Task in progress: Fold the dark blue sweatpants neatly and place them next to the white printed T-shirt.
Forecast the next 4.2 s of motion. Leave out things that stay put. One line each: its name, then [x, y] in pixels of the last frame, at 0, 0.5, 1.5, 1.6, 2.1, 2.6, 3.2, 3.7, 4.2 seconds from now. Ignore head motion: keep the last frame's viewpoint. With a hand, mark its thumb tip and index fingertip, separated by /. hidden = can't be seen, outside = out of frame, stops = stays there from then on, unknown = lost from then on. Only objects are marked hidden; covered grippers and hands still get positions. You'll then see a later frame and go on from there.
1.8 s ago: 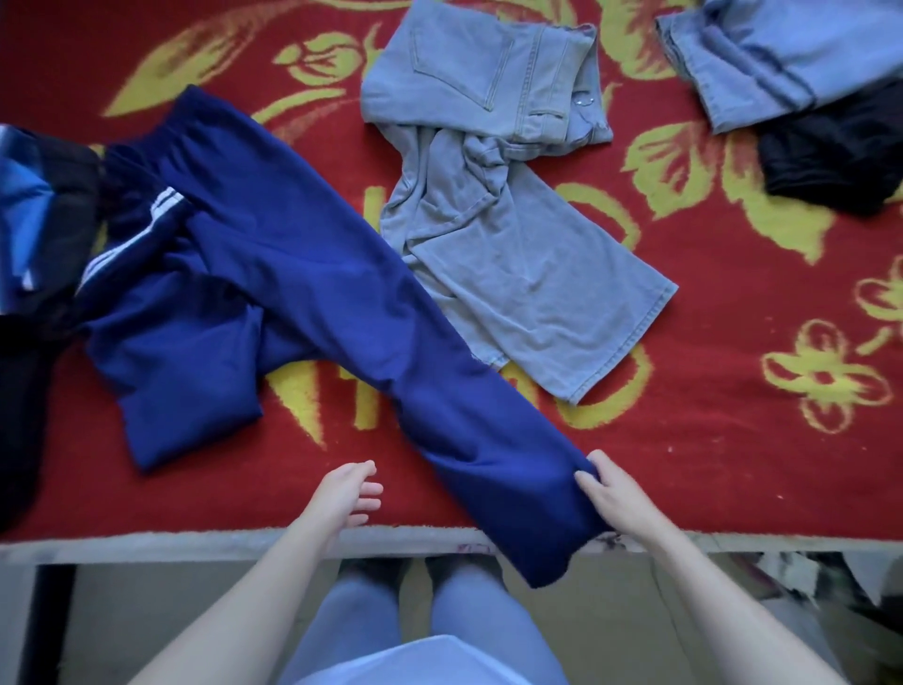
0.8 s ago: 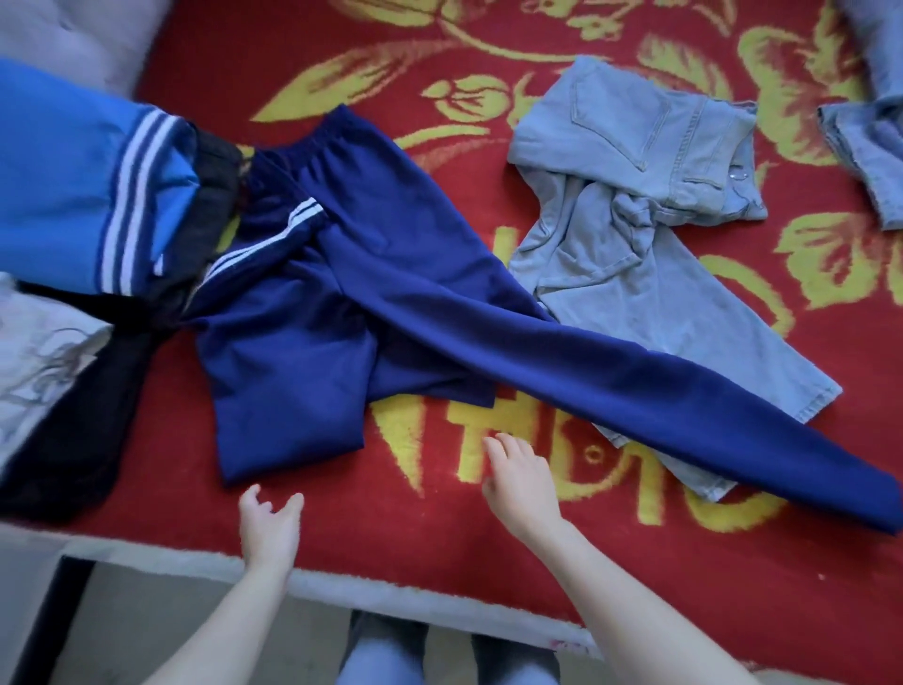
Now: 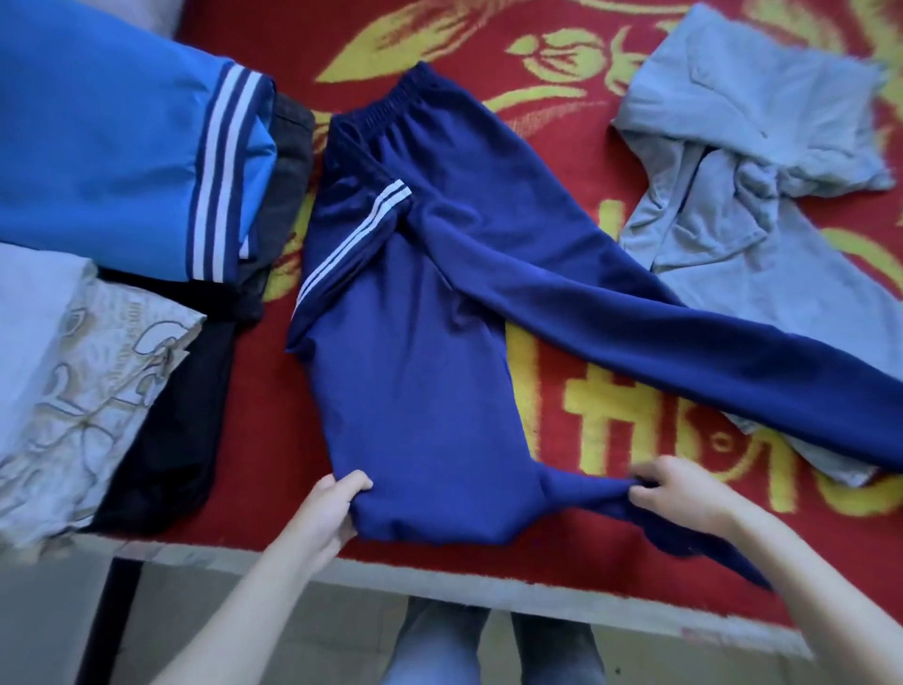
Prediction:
dark blue sweatpants with white stripes: [473, 282] [498, 314] [479, 302] [479, 302] [459, 276] [456, 291] [464, 306] [503, 299] [565, 294]
left hand: [371, 486]/[387, 470] [411, 491]/[413, 489] [408, 442]/[346, 415] [390, 384]/[335, 350] [319, 241]/[314, 246] [215, 232]/[199, 217] [288, 439]/[364, 394] [423, 269]/[423, 264] [632, 463]/[665, 405]
right hand: [632, 488]/[647, 501] [790, 593]/[810, 627] [658, 461]/[669, 482] [613, 409]/[613, 420] [464, 308]/[468, 285] [436, 397]/[445, 362] [467, 610]/[481, 537] [652, 386]/[646, 379] [867, 536]/[860, 472]

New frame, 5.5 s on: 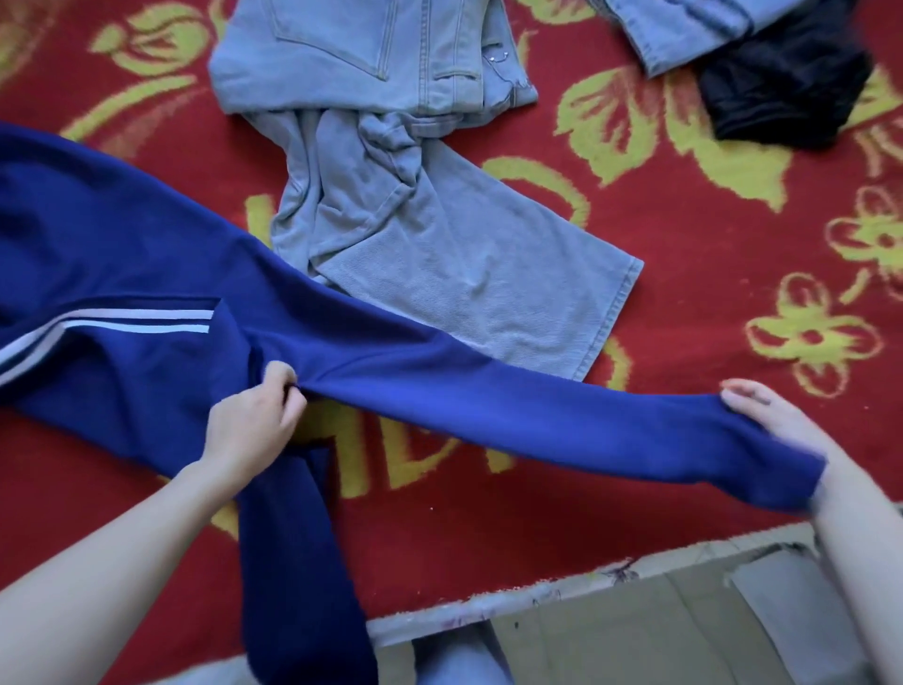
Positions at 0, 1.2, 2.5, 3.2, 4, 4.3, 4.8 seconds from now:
dark blue sweatpants with white stripes: [226, 318] [249, 325] [244, 338] [243, 345] [298, 361] [303, 384] [317, 412]
left hand: [292, 382]/[285, 373] [317, 415]/[308, 375] [304, 423]/[302, 422] [249, 434]/[233, 402] [263, 433]/[269, 431] [270, 337]/[285, 329] [385, 367]/[393, 318]
right hand: [715, 401]/[730, 394] [718, 520]/[723, 513] [668, 436]/[676, 409] [523, 497]/[524, 496] [502, 654]/[535, 537] [612, 556]/[594, 515] [707, 434]/[687, 429]

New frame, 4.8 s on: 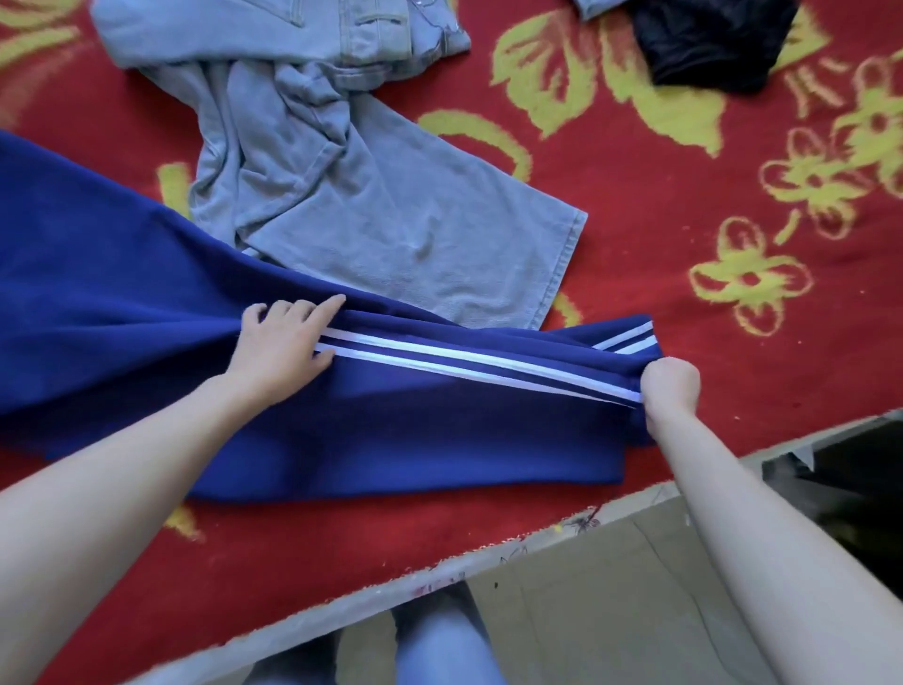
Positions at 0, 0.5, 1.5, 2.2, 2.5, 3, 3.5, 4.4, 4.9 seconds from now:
dark blue sweatpants with white stripes: [268, 395] [288, 396] [334, 361] [248, 320] [248, 320] [224, 286] [204, 289] [219, 311] [184, 296]
left hand: [329, 340]/[334, 288] [360, 325]/[345, 330] [392, 223]/[391, 219] [63, 429]/[26, 341] outside outside outside outside unknown
right hand: [656, 380]/[638, 377] [646, 360]/[637, 330] [644, 320]/[656, 330] [336, 400]/[317, 338] [226, 412]/[207, 361] [146, 300]/[148, 257] [147, 304]/[151, 251] [202, 230]/[240, 229] [216, 265]/[248, 224]

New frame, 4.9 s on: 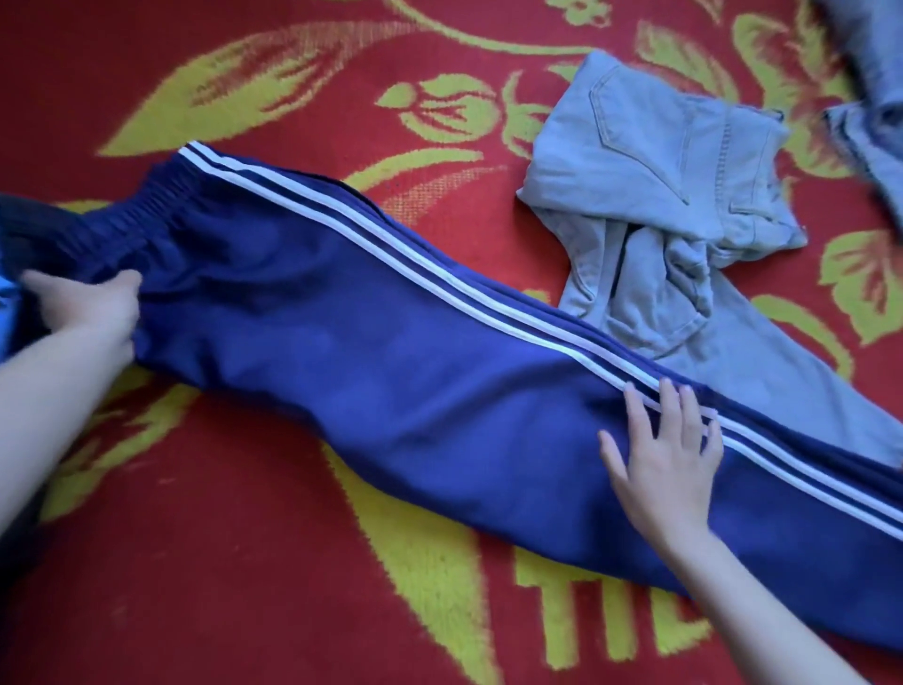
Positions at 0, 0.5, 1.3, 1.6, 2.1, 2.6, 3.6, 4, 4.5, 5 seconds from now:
dark blue sweatpants with white stripes: [479, 403] [476, 388] [554, 423] [628, 458] outside outside hidden outside outside [575, 553]
right hand: [614, 423]/[645, 387] [663, 512]/[681, 490] outside outside unknown

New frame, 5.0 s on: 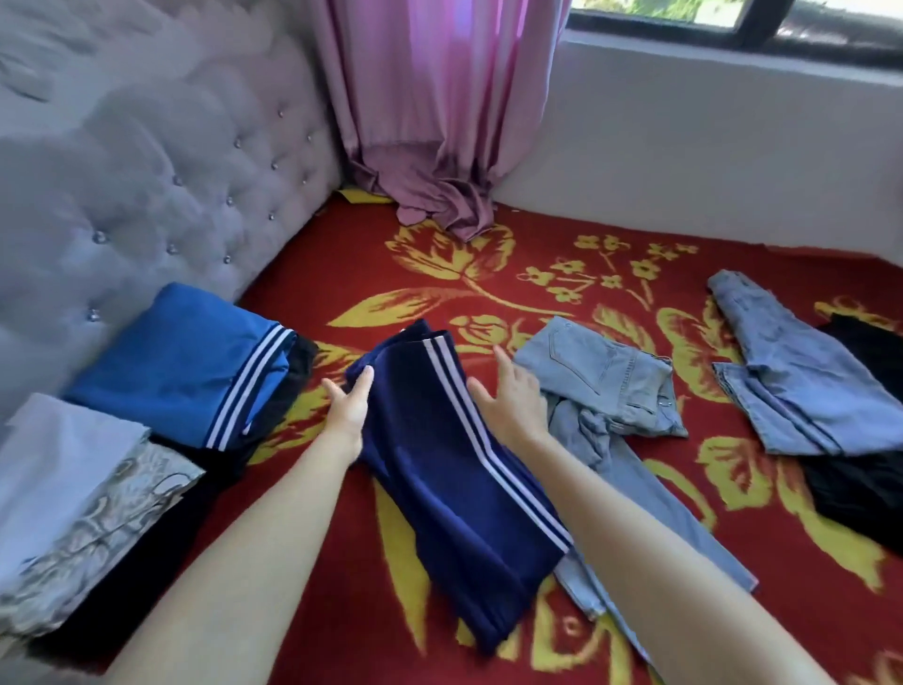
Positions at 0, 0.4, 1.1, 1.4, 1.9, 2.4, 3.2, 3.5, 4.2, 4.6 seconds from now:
dark blue sweatpants with white stripes: [451, 473] [451, 481] [458, 479] [527, 551] [524, 569] [524, 575] [538, 549] [485, 541] [298, 576] [243, 570]
left hand: [374, 368]/[334, 372] [352, 553]/[320, 536] [365, 582]/[347, 572] [416, 567]/[398, 559] [425, 556]/[409, 546] [453, 683]/[478, 604] [442, 566]/[474, 534] [402, 584]/[427, 535] outside/[194, 635] outside/[126, 649]
right hand: [471, 376]/[496, 343] [522, 588]/[546, 590] [515, 577]/[520, 572] [631, 658]/[638, 629] [528, 546]/[539, 513] outside/[517, 641] [554, 636]/[535, 590] [550, 633]/[513, 561] [409, 617]/[333, 569] [357, 549]/[269, 531]

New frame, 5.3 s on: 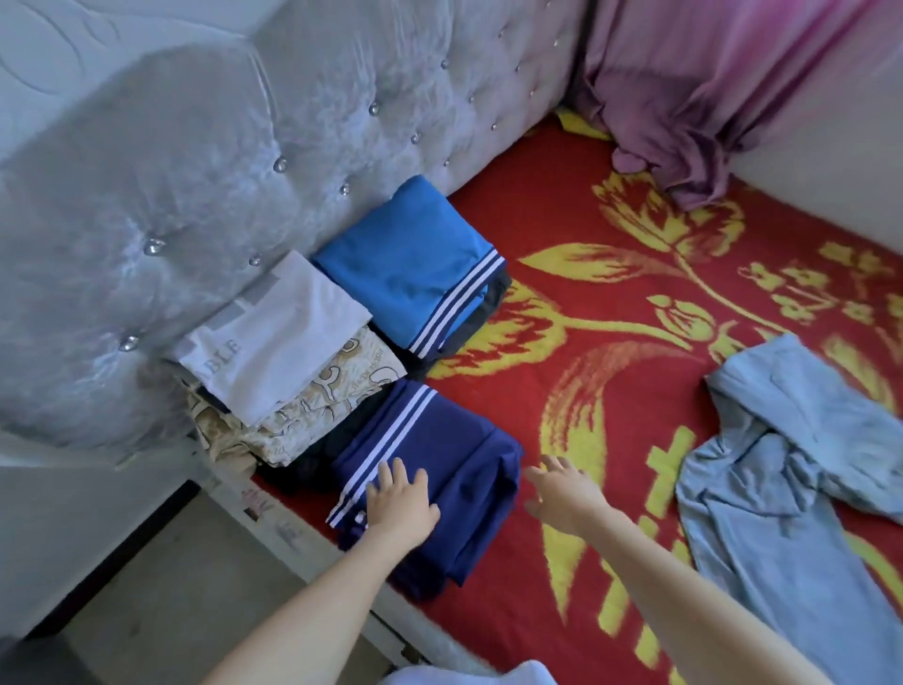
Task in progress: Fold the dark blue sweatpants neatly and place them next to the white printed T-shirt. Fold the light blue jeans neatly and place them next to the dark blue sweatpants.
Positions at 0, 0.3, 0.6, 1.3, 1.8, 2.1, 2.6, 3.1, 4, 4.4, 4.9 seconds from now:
light blue jeans: [790, 487] [790, 487] [790, 487] [790, 487] [790, 487] [790, 487] [790, 487] [790, 487] [795, 538] outside outside
left hand: [436, 497]/[420, 460] [579, 470]/[574, 425] [733, 582]/[732, 521] outside [824, 651]/[797, 574] [842, 610]/[811, 541] [810, 531]/[791, 484] [761, 502]/[766, 464] [747, 540]/[734, 538] outside outside
right hand: [524, 494]/[520, 461] [703, 564]/[712, 520] outside outside outside outside outside [838, 504]/[832, 467] [831, 568]/[813, 553] outside outside

